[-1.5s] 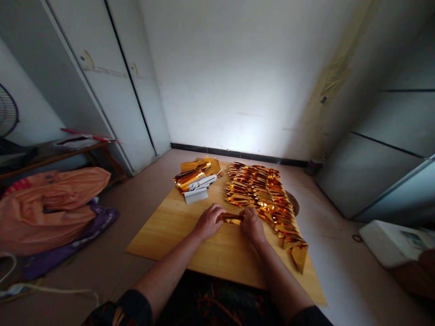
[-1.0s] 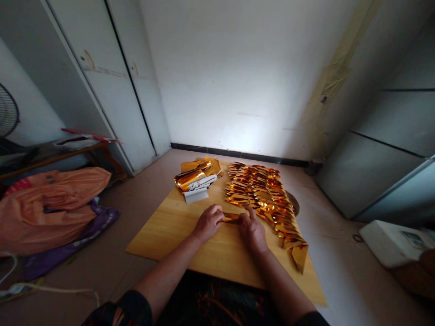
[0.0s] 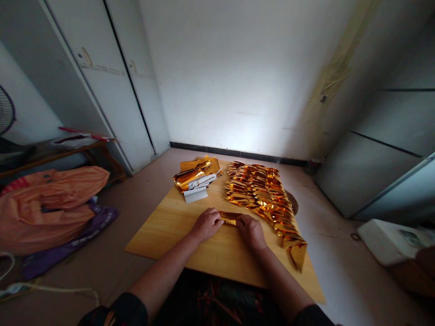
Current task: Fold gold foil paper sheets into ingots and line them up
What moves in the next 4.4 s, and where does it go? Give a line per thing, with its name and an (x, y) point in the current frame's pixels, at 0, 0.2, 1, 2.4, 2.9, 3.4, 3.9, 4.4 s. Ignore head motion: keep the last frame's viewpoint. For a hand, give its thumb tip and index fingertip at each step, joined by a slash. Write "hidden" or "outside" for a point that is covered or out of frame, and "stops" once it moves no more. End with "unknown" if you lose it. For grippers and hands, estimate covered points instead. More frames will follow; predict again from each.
right hand: (240, 221)/(236, 222) (240, 220)/(237, 222) (239, 220)/(238, 223) (240, 224)/(238, 227) (231, 223)/(238, 222) (244, 225)/(239, 224) (244, 223)/(239, 222) (244, 230)/(240, 231)

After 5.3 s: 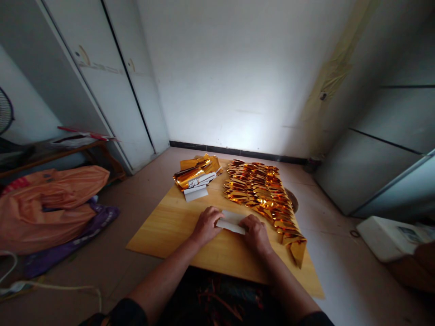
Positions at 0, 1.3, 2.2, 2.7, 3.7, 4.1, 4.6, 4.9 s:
gold foil paper sheet: (232, 222) (232, 228) (230, 231) (229, 233) (233, 232) stops
left hand: (219, 225)/(224, 219) (224, 227)/(224, 224) (224, 226)/(224, 225) (222, 227)/(229, 224) (223, 230)/(230, 226) (225, 233)/(229, 228) (225, 235)/(229, 233) (225, 241)/(230, 231)
right hand: (247, 229)/(239, 227) (238, 224)/(238, 209) (235, 227)/(231, 224) (234, 228)/(231, 227) (243, 241)/(237, 237) (242, 240)/(238, 238) (243, 240)/(238, 237) (241, 250)/(237, 241)

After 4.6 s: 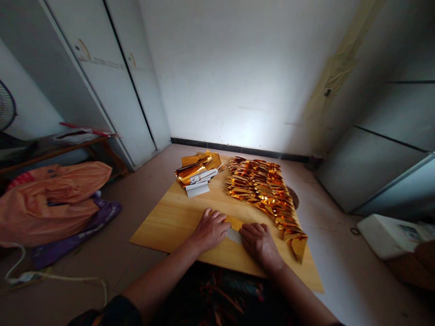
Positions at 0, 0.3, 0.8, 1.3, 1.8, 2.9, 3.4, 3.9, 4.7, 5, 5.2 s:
gold foil paper sheet: (234, 228) (234, 229) (234, 229) (234, 226) (233, 224) stops
left hand: (226, 231)/(230, 228) (226, 236)/(231, 227) (227, 232)/(231, 230) (232, 235)/(230, 236) (229, 238)/(229, 236) (228, 243)/(232, 239) (227, 243)/(231, 240) (226, 227)/(225, 227) (227, 235)/(228, 234) stops
right hand: (243, 236)/(239, 233) (242, 246)/(238, 237) (240, 238)/(239, 239) (240, 238)/(239, 238) (239, 232)/(240, 236) (243, 231)/(240, 230) (240, 231)/(239, 230) (234, 241)/(229, 236) (233, 242)/(230, 233) (238, 240)/(231, 231) (237, 236)/(231, 234)

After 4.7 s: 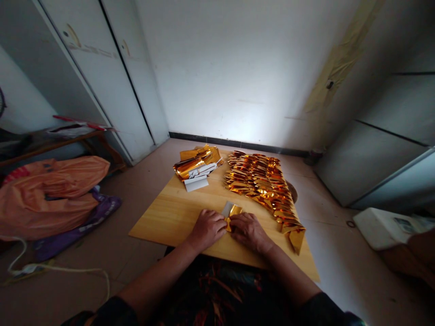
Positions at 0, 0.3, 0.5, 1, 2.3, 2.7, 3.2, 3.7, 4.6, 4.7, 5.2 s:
left hand: (226, 228)/(227, 227) (227, 224)/(224, 228) (227, 226)/(226, 227) (225, 224)/(224, 229) (219, 229)/(226, 229) (218, 233)/(226, 227) (219, 235)/(226, 229) (220, 232)/(226, 230) (224, 229)/(226, 232) (224, 229)/(226, 232) (224, 224)/(225, 228)
right hand: (232, 234)/(228, 226) (236, 233)/(229, 225) (236, 229)/(229, 227) (234, 228)/(229, 226) (230, 220)/(230, 223) (231, 219)/(231, 222) (231, 219)/(232, 222) (235, 218)/(231, 219) (237, 222)/(231, 218) (238, 220)/(231, 217) (232, 214)/(230, 215)

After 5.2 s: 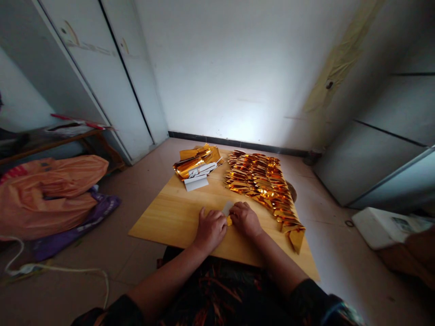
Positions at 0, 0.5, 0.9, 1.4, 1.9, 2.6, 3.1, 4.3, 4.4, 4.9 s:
left hand: (225, 223)/(226, 227) (219, 215)/(221, 220) (224, 221)/(224, 220) (224, 220)/(226, 219) (221, 219)/(224, 219) (221, 228)/(226, 221) (221, 227)/(223, 222) (222, 227)/(228, 220) (222, 227)/(228, 221) (225, 220)/(225, 220)
right hand: (232, 214)/(230, 215) (232, 226)/(230, 225) (233, 224)/(232, 226) (234, 222)/(233, 223) (236, 219)/(233, 220) (234, 214)/(234, 216) (233, 213)/(236, 215) (240, 214)/(236, 210) (241, 212)/(237, 210) (234, 213)/(233, 214)

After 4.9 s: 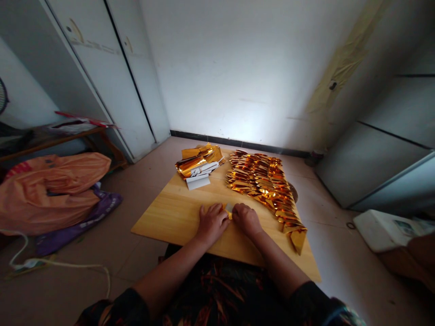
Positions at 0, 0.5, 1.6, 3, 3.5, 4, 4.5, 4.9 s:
left hand: (227, 219)/(227, 219) (220, 215)/(224, 216) (221, 218)/(224, 218) (222, 218)/(226, 218) (224, 225)/(229, 218) (225, 225)/(231, 216) (218, 218)/(227, 210) (221, 218)/(224, 215)
right hand: (236, 213)/(235, 213) (239, 224)/(233, 219) (231, 220)/(228, 221) (231, 215)/(233, 215) (233, 222)/(230, 224) (231, 225)/(230, 225) (232, 221)/(233, 226) (230, 221)/(231, 222)

